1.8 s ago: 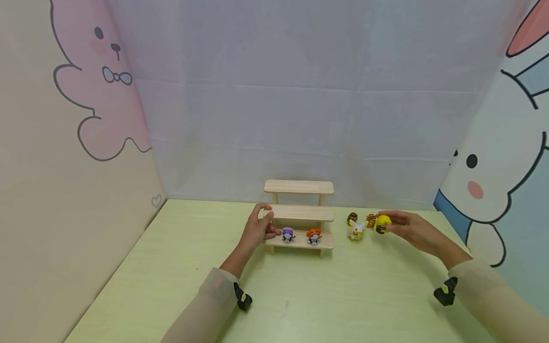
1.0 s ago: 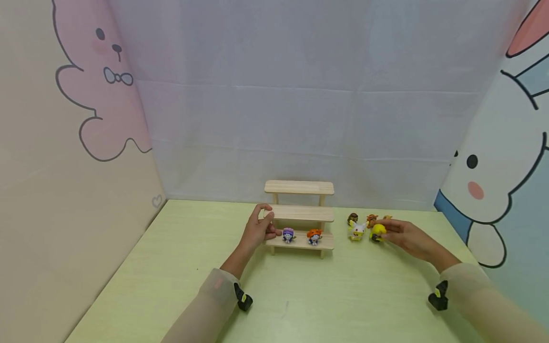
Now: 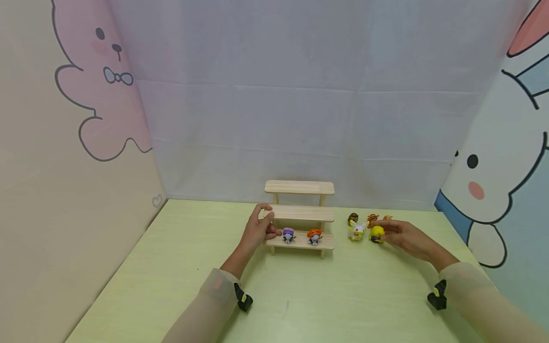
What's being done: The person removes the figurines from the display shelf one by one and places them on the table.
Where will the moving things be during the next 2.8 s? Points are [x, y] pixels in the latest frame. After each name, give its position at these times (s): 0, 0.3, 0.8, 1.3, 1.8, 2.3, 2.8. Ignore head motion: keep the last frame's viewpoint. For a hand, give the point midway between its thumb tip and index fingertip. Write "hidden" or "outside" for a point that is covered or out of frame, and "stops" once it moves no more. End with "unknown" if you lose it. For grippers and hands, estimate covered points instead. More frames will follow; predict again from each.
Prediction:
right hand: [375, 230] [376, 229] [379, 225] [379, 217] [370, 214] [355, 218] [340, 227]

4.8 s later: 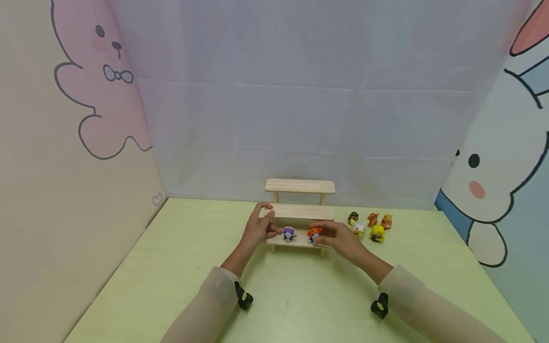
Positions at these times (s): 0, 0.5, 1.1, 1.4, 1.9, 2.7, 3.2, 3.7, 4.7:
orange-haired figurine: [315, 234] [318, 234] [331, 233] [342, 231] [362, 227] [389, 225] [394, 227] [397, 231] [396, 235]
right hand: [310, 233] [313, 232] [328, 231] [337, 229] [359, 223] [384, 221] [392, 222] [393, 228] [392, 233]

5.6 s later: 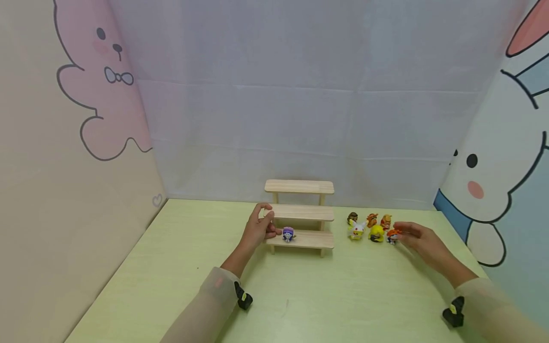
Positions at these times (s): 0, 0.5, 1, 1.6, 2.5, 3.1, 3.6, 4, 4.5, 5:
right hand: [393, 229] [396, 220] [388, 214] [362, 218] [322, 234] [305, 234] [294, 232] [283, 232] stops

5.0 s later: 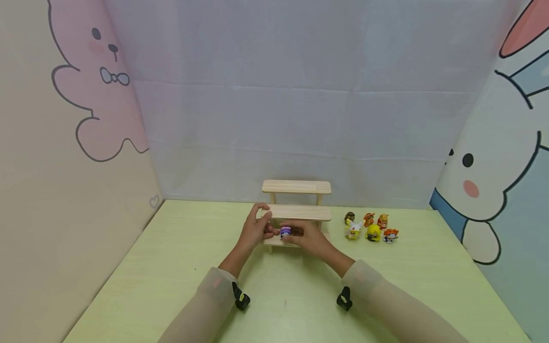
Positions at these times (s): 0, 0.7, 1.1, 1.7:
purple figurine: [287, 232] [300, 234] [314, 234] [330, 235]
right hand: [279, 232] [294, 232] [309, 233] [324, 233]

